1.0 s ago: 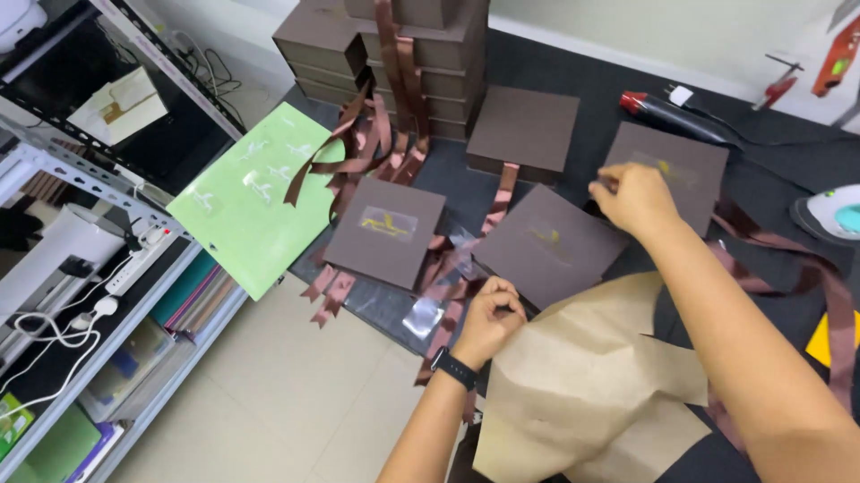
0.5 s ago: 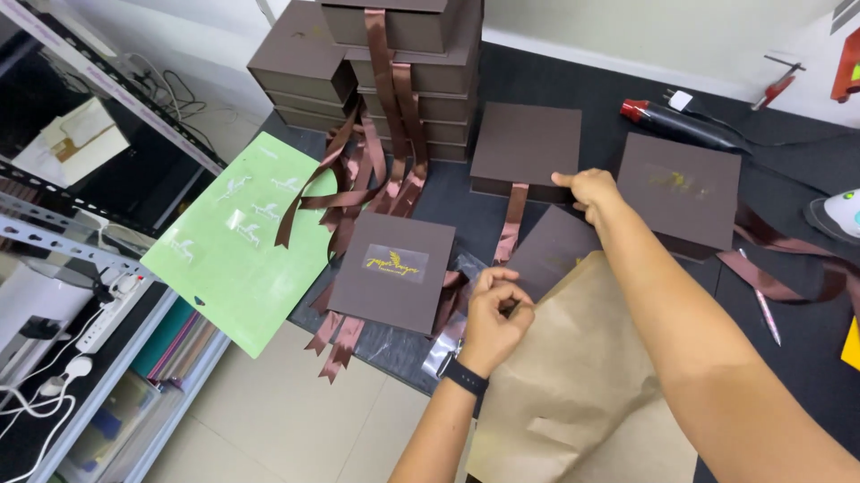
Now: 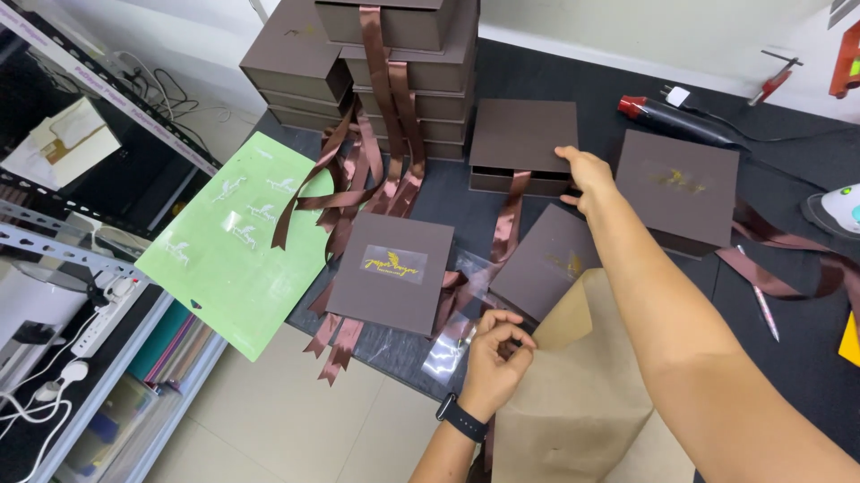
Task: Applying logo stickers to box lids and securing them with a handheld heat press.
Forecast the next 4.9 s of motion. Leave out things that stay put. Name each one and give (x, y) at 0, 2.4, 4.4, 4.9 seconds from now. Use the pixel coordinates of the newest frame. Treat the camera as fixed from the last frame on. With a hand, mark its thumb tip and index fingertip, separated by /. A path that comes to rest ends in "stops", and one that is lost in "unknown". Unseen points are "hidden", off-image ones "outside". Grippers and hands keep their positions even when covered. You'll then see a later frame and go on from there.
tan protective sheet: (578, 389) outside hidden hidden
left hand: (527, 348)/(533, 349) outside (265, 260)/(242, 244) (269, 244)/(250, 228)

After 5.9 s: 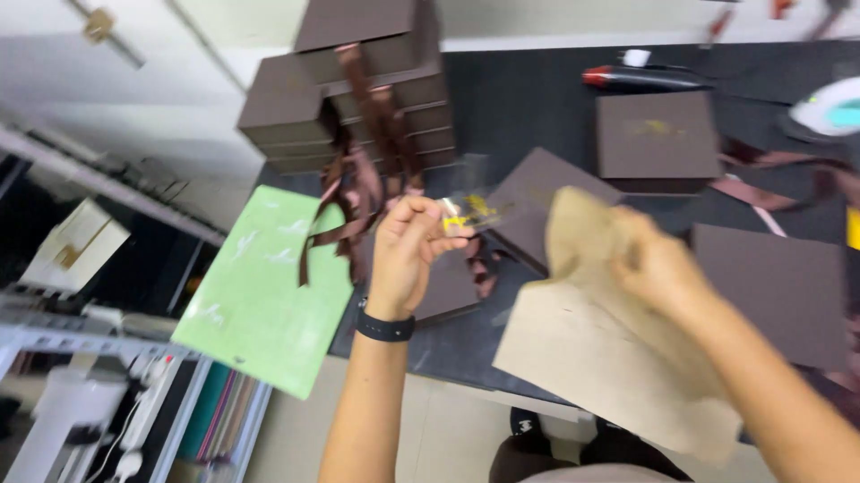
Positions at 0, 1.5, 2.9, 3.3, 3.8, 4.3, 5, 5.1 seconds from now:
brown gift box with ribbon: (769, 293) (795, 292) (769, 301) stops
tan protective sheet: (611, 335) (569, 354) stops
gold logo sticker on clear film: (473, 215) outside (790, 292) (787, 293) (783, 297) (776, 299) (785, 298) (788, 293)
left hand: (436, 212)/(439, 214) (767, 361)/(737, 291) (754, 279)/(756, 275) (750, 281)/(752, 276) (745, 284)/(750, 280) (744, 283)/(747, 277) (760, 315)/(779, 305) (779, 331)/(780, 305)
right hand: (618, 263)/(616, 212) outside (839, 296)/(841, 296) (839, 294)/(840, 291) (836, 296)/(839, 295) (836, 300)/(836, 298) (838, 300)/(837, 302) (828, 314)/(824, 305)

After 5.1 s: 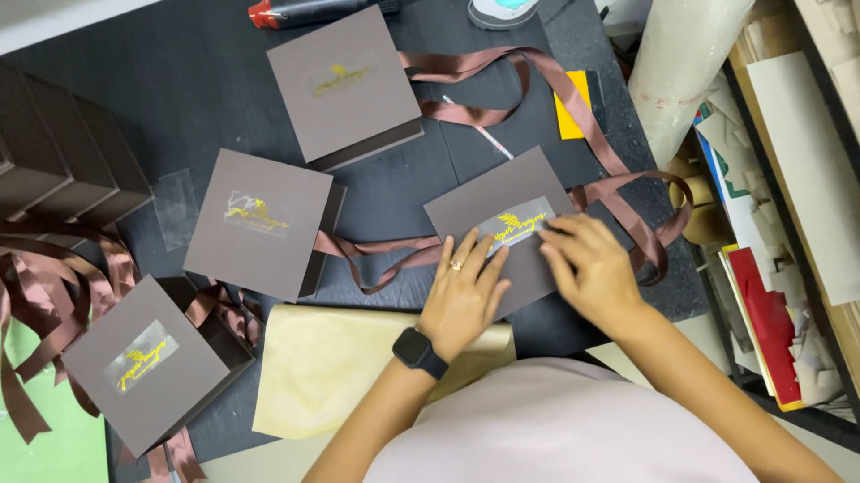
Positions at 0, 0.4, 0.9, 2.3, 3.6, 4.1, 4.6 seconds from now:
tan protective sheet: (363, 365) (363, 365) (363, 365) (363, 365) (377, 359) (373, 370) (458, 431)
left hand: (507, 280)/(505, 249) (512, 296)/(495, 258) (490, 258)/(467, 226) (491, 248)/(479, 227) (302, 464)/(301, 408) (291, 445)/(293, 433) outside/(385, 427)
right hand: (541, 245)/(537, 236) (504, 281)/(501, 229) (583, 217)/(573, 185) (551, 217)/(547, 204) (442, 411)/(408, 411) (434, 435)/(411, 386) (509, 410)/(495, 397)

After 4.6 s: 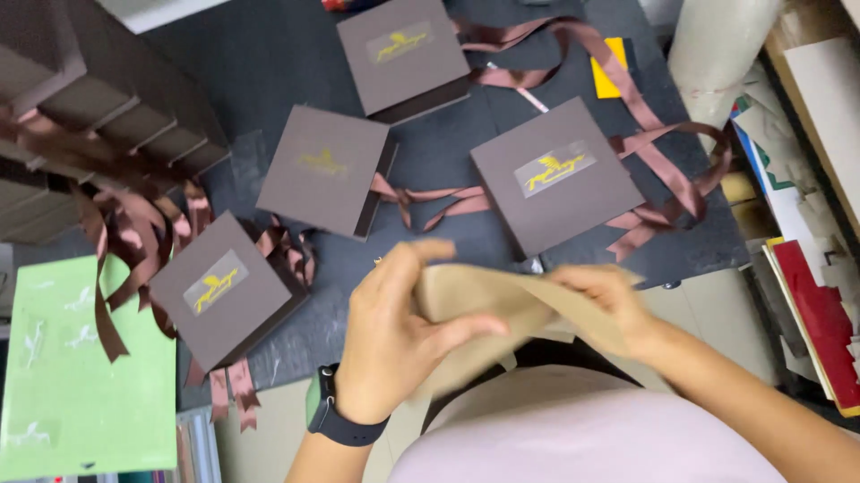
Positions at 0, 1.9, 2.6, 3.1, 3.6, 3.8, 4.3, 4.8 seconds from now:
tan protective sheet: (504, 315) (597, 205) (585, 230) stops
white and teal mini heat press: hidden hidden (553, 170) (565, 156) (570, 170) (553, 163) (565, 176) (546, 169)
left hand: (503, 333)/(450, 255) (552, 214)/(523, 157) (545, 222)/(513, 157) stops

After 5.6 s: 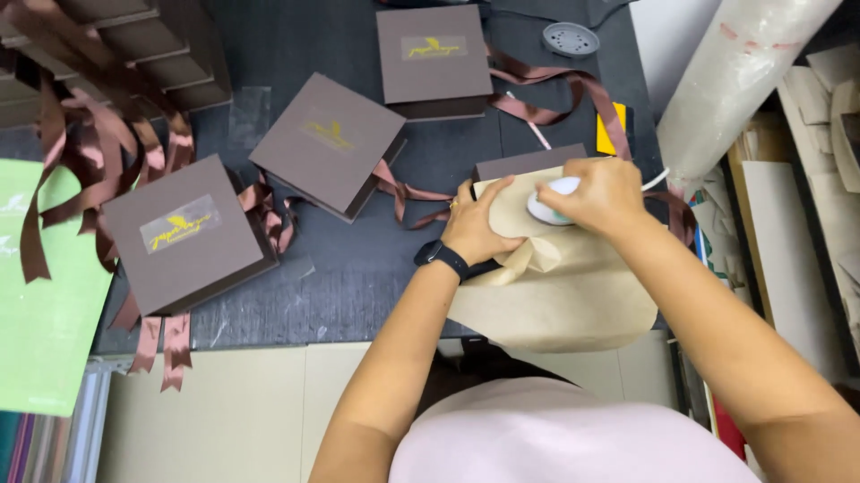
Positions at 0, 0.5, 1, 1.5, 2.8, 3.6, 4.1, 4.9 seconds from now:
white and teal mini heat press: (558, 201) (573, 188) (589, 189) (579, 186) (549, 199) (576, 188) (595, 179) (547, 182)
right hand: (539, 185)/(569, 181) (552, 173)/(585, 172) (572, 178)/(601, 172) (562, 170)/(591, 164) (527, 187)/(558, 180) (554, 172)/(586, 172) (574, 166)/(604, 163) (526, 179)/(556, 173)

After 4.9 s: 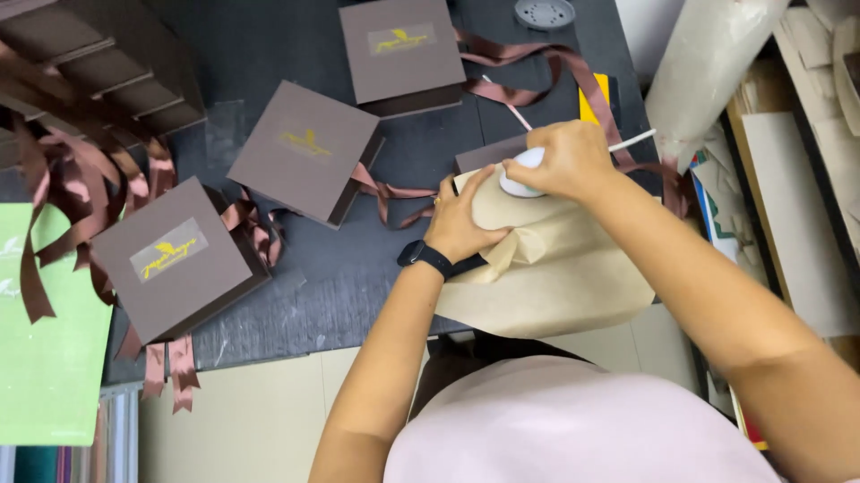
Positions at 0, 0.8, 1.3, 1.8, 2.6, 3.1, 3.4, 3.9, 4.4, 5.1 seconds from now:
white and teal mini heat press: (529, 173) (538, 171) (552, 171) (567, 180) (523, 191) (556, 168) (546, 171) (559, 166) (526, 186) (555, 171)
right hand: (507, 172)/(538, 162) (513, 164)/(548, 159) (529, 160)/(564, 158) (542, 163)/(574, 159) (497, 184)/(528, 174) (530, 158)/(565, 154) (520, 157)/(555, 154) (534, 154)/(570, 151) (500, 183)/(532, 170) (533, 165)/(566, 159)

